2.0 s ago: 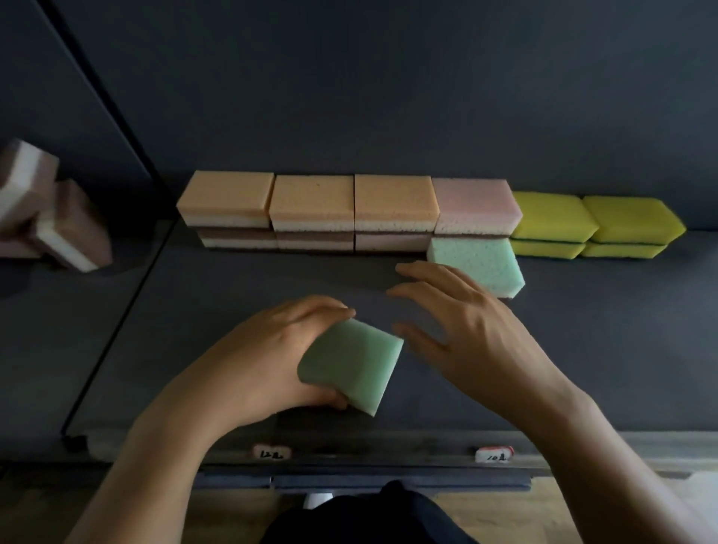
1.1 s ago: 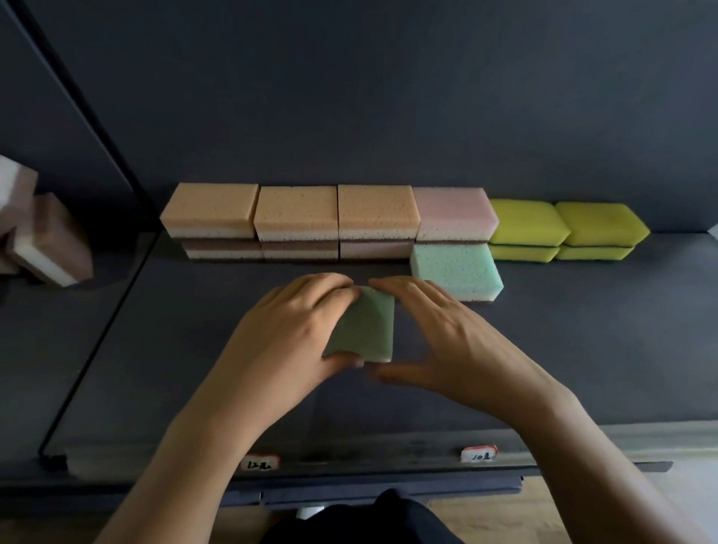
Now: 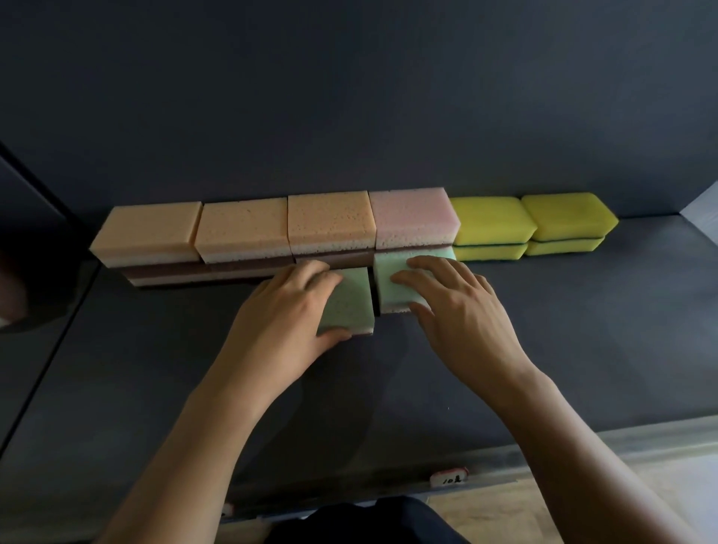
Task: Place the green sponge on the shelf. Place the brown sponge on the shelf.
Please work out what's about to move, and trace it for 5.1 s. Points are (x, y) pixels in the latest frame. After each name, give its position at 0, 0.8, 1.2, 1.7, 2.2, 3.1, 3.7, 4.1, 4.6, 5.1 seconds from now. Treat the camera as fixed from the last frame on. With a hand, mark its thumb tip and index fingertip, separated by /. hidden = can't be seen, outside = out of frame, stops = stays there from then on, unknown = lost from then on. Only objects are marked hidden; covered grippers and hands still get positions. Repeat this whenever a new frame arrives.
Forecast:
mint green sponge: (334, 301) (345, 283) (350, 281) (338, 283) stops
brown sponge with dark scouring side: outside outside outside outside outside outside outside outside (58, 388) (177, 415)
brown sponge with dark scouring side: (9, 289) (9, 289) (9, 289) (9, 289) (9, 289) (9, 289) (7, 291) (27, 287) (193, 358) (284, 342)
left hand: (349, 333)/(340, 273) (351, 315)/(350, 271) (347, 314)/(355, 270) (333, 330)/(323, 281) (12, 446)/outside outside outside outside outside/(2, 360) (128, 487)/(163, 380)
right hand: (416, 311)/(400, 276) (420, 309)/(400, 276) (415, 307)/(396, 273) (386, 312)/(375, 269) (65, 408)/(44, 363) outside outside outside (87, 420)/(107, 351) (230, 400)/(251, 332)

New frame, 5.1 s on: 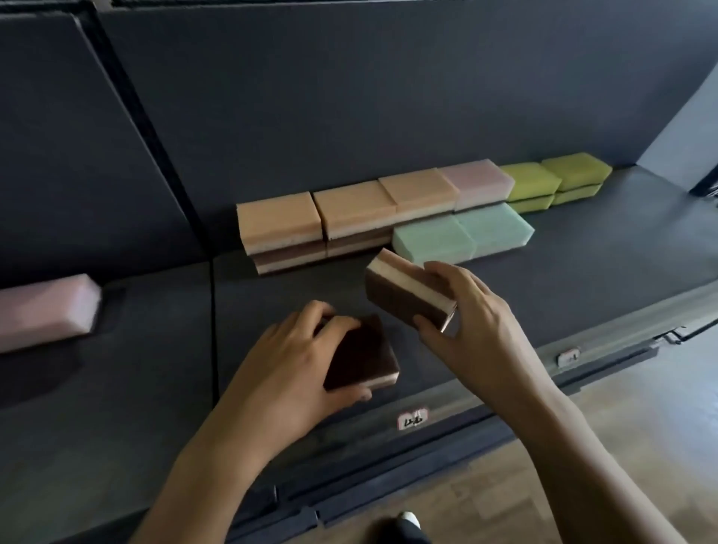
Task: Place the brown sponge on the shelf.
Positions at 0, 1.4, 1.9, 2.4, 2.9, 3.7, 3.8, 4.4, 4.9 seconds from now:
brown sponge with dark scouring side: (359, 354) (349, 363) (349, 363) (349, 363) (349, 363) (349, 363) (349, 363) (354, 360) (308, 333)
brown sponge with dark scouring side: (411, 290) (368, 272) (368, 270) (370, 276) (375, 265) (380, 257) (381, 256) (370, 255) (370, 255)
left hand: (380, 388)/(370, 312) (374, 294)/(368, 241) (380, 286)/(372, 245) (388, 286)/(380, 244) (385, 277)/(386, 244) (393, 267)/(392, 237) (397, 265)/(395, 230) (388, 372)/(350, 283) (332, 352)/(306, 287)
right hand: (417, 322)/(424, 266) (383, 294)/(382, 236) (430, 273)/(418, 242) (434, 265)/(418, 245) (434, 264)/(419, 244) (433, 262)/(418, 243) (433, 262)/(420, 240) (369, 275)/(352, 256) (344, 348)/(318, 277)

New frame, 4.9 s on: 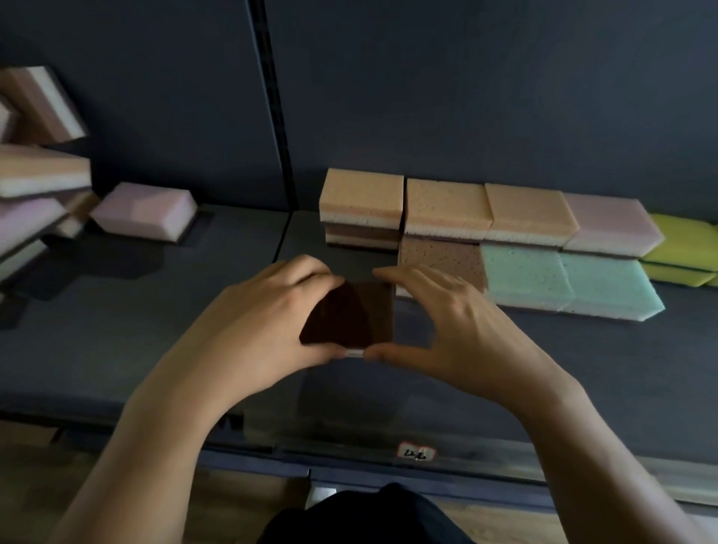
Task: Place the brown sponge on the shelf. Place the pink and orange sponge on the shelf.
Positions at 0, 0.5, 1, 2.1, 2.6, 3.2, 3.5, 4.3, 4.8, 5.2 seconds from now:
brown sponge with dark scouring side: (348, 317) (355, 304) (347, 299) (352, 279) (356, 281) (361, 263) (362, 260) stops
left hand: (356, 351)/(358, 275) (341, 332)/(340, 276) (343, 336)/(339, 283) (355, 307)/(365, 254) (354, 314)/(369, 265) (365, 285)/(384, 258) (368, 282)/(388, 256) (442, 297)/(446, 257) (419, 304)/(414, 272) (222, 333)/(211, 305)
right hand: (368, 353)/(373, 268) (362, 338)/(368, 266) (353, 331)/(358, 271) (422, 290)/(408, 256) (423, 290)/(409, 257) (423, 285)/(408, 256) (422, 284)/(407, 254) (484, 298)/(487, 264) (474, 283)/(464, 263) (278, 311)/(269, 286)

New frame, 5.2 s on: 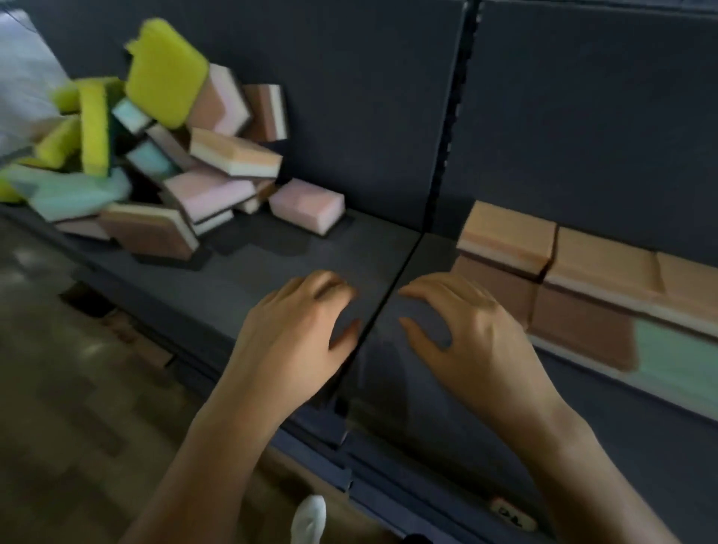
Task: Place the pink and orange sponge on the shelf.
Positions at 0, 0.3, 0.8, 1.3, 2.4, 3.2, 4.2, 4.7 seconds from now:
pink sponge: (307, 205) (307, 205) (297, 205) (305, 231) (572, 442) outside outside outside
orange sponge: (236, 154) (236, 154) (236, 154) (261, 164) (462, 365) (497, 391) stops
left hand: (356, 323)/(349, 296) (240, 275)/(242, 249) (190, 226)/(195, 190) (246, 178)/(238, 149) (458, 444)/(459, 395) outside/(701, 473) outside outside
right hand: (411, 319)/(406, 294) (285, 239)/(291, 212) (288, 218)/(299, 186) (278, 246)/(302, 208) (543, 478)/(592, 416) outside outside outside

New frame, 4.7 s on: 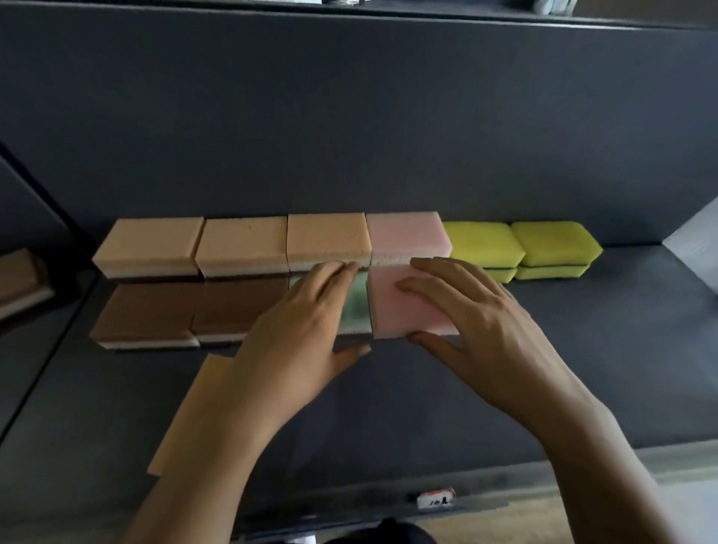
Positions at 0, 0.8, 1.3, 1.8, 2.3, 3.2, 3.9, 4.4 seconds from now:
pink sponge: (412, 301) (411, 278) (410, 279) (417, 280) stops
orange sponge: (193, 413) (193, 413) (193, 413) (215, 398) (236, 383) (291, 337) (332, 290) (337, 284)
left hand: (366, 347)/(355, 262) (360, 308)/(359, 259) (361, 307)/(359, 263) (311, 335)/(295, 292) (262, 434)/(194, 383) (286, 391)/(278, 311) (328, 331)/(333, 260) (346, 323)/(355, 254)
right hand: (412, 338)/(405, 282) (408, 312)/(403, 263) (408, 312)/(400, 263) (347, 323)/(337, 265) (262, 379)/(235, 326) (349, 361)/(344, 267) (407, 319)/(397, 258) (397, 321)/(393, 256)

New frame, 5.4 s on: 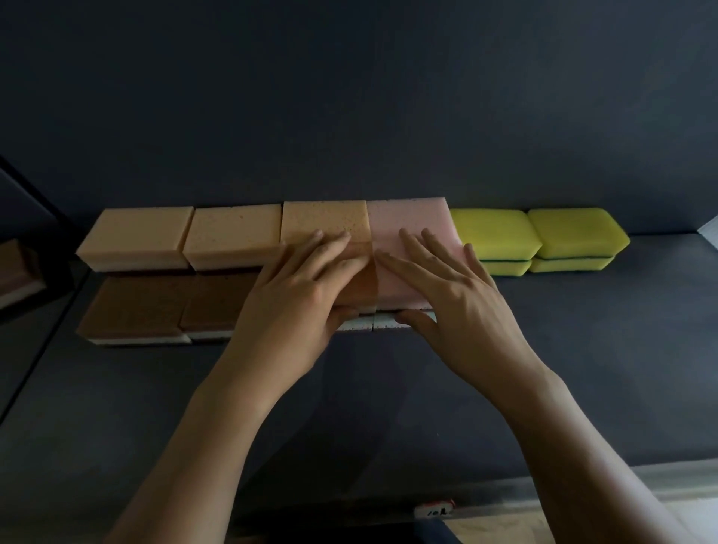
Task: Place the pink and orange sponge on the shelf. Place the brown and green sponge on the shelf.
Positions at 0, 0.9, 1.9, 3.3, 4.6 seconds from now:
brown sponge with white layer: (19, 273) (19, 273) (32, 285) (290, 335) (246, 331)
yellow sponge with dark green scouring side: outside outside outside (164, 403) (138, 451)
left hand: (341, 312)/(361, 252) (74, 425)/(64, 376) outside (162, 460)/(169, 366) (155, 388)/(161, 316)
right hand: (398, 314)/(383, 249) (133, 420)/(99, 351) outside (219, 401)/(225, 310) (208, 385)/(195, 309)

